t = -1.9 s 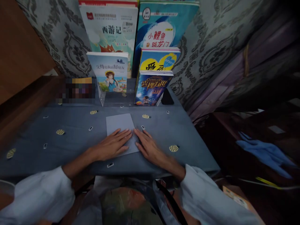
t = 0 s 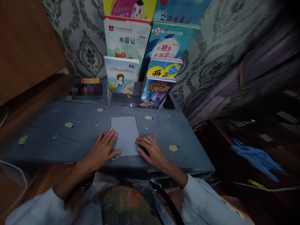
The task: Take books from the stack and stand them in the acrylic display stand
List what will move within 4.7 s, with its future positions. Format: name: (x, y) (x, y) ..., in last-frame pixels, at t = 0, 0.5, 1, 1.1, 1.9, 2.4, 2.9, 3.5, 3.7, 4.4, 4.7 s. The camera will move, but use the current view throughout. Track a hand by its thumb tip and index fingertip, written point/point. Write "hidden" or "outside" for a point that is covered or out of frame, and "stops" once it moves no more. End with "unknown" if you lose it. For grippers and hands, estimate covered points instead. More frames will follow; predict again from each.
gray paperback book: (125, 136) (126, 135) (125, 135) (125, 135) (136, 135) (129, 127) stops
left hand: (119, 150)/(118, 134) (119, 146)/(118, 134) (119, 145)/(119, 133) (119, 147)/(119, 134) (113, 137)/(119, 134) (116, 128)/(116, 126) (117, 119)/(122, 112) (121, 121)/(123, 113) (122, 129)/(123, 117) (143, 149)/(151, 141) (133, 124)/(138, 118)
right hand: (138, 147)/(133, 143) (112, 126)/(107, 121) (122, 136)/(118, 125) (125, 145)/(121, 131) (146, 139)/(139, 135) (135, 129)/(139, 117) (121, 124)/(115, 117) (137, 118)/(134, 112) (137, 118)/(134, 112) (138, 118)/(134, 112) (140, 116)/(135, 110)

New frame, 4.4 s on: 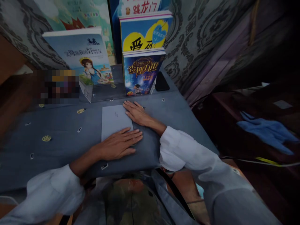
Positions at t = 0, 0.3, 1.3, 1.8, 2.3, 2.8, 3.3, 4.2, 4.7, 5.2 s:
gray paperback book: (117, 125) (117, 126) (116, 126) (106, 129) (104, 128) (105, 129) (108, 124) (106, 125) (108, 125) (109, 125)
left hand: (135, 150)/(144, 138) (121, 122)/(126, 113) (111, 112)/(114, 105) (122, 124)/(118, 119) (121, 123)/(121, 124) (114, 125)/(116, 120) (106, 126)/(106, 119) (110, 142)/(114, 133) (101, 117)/(98, 108) unknown
right hand: (126, 112)/(121, 105) (129, 109)/(122, 103) (127, 114)/(125, 107) (130, 111)/(125, 109) (134, 105)/(128, 104) (125, 120)/(121, 120) (119, 115)/(114, 110) (118, 146)/(115, 128) (109, 123)/(109, 112) (107, 118)/(110, 108)

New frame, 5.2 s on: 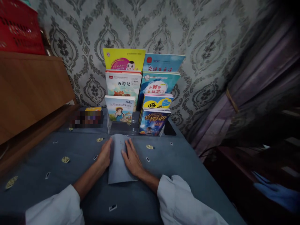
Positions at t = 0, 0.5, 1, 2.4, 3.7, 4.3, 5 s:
gray paperback book: (121, 157) (118, 145) (122, 122) (121, 111) stops
black and red folk culture book: (88, 119) (88, 119) (88, 119) (88, 119) (88, 119) (89, 119) (80, 144)
right hand: (122, 150)/(124, 141) (124, 149)/(122, 139) (131, 126)/(128, 120) (131, 113)/(133, 109) (131, 117)/(132, 108) (129, 137)/(128, 127) (128, 151)/(122, 148)

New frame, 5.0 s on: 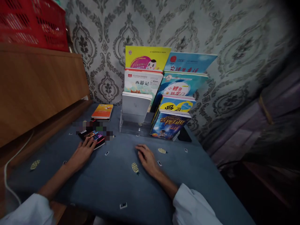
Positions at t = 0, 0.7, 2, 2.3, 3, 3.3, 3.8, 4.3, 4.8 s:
black and red folk culture book: (92, 138) (133, 164) (132, 162) (133, 164) (135, 164) (134, 165) stops
left hand: (87, 148)/(97, 142) (113, 178)/(128, 176) (125, 154)/(128, 145) (134, 156)/(136, 144) (144, 193)/(152, 181) (131, 156)/(137, 151) (137, 173)/(140, 158) (138, 167)/(140, 153) (147, 161)/(149, 149)
right hand: (139, 152)/(134, 148) (120, 160)/(114, 154) (139, 153)/(137, 143) (142, 147)/(139, 138) (139, 151)/(138, 142) (137, 163)/(136, 150) (135, 194)/(129, 176) stops

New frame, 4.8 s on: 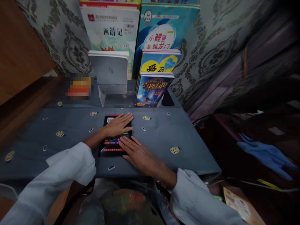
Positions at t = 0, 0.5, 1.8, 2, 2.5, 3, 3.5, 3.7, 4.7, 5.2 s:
black and red folk culture book: (116, 134) (116, 135) (116, 132) (112, 129) (111, 124) (111, 127) (110, 126) (110, 125) (115, 129) (115, 130)
left hand: (132, 129)/(135, 118) (118, 152)/(122, 134) (111, 140)/(110, 129) (111, 129)/(110, 121) (128, 122)/(130, 116) (105, 127)/(103, 118) (116, 134)/(116, 128) (116, 132)/(114, 132) (113, 153)/(115, 139) (116, 145)/(117, 136)
right hand: (123, 156)/(117, 143) (123, 156)/(117, 143) (127, 126)/(125, 118) (128, 129)/(126, 121) (133, 132)/(126, 128) (132, 133)/(126, 131) (137, 127)/(132, 120) (139, 126)/(135, 119) (127, 125)/(124, 119) (122, 141)/(120, 129)

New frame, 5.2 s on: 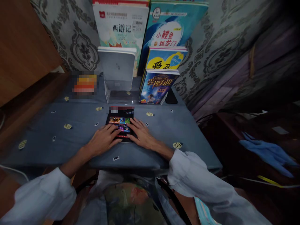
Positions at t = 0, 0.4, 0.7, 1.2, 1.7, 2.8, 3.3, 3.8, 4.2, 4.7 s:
black and red folk culture book: (120, 124) (119, 124) (120, 119) (120, 120) (120, 120) (122, 111) (123, 127) stops
left hand: (121, 139)/(122, 131) (120, 119)/(120, 112) (119, 113)/(118, 106) (116, 111)/(114, 104) (115, 115)/(115, 110) (113, 112)/(116, 108) (114, 130)/(121, 123) (113, 131)/(122, 122) (108, 123)/(114, 114) (124, 148)/(127, 132)
right hand: (127, 135)/(125, 124) (123, 124)/(122, 114) (123, 117)/(124, 108) (127, 131)/(127, 119) (129, 126)/(131, 111) (137, 110)/(132, 108) (120, 117)/(113, 113) (126, 122)/(125, 112) (127, 136)/(127, 118) (126, 134)/(125, 119)

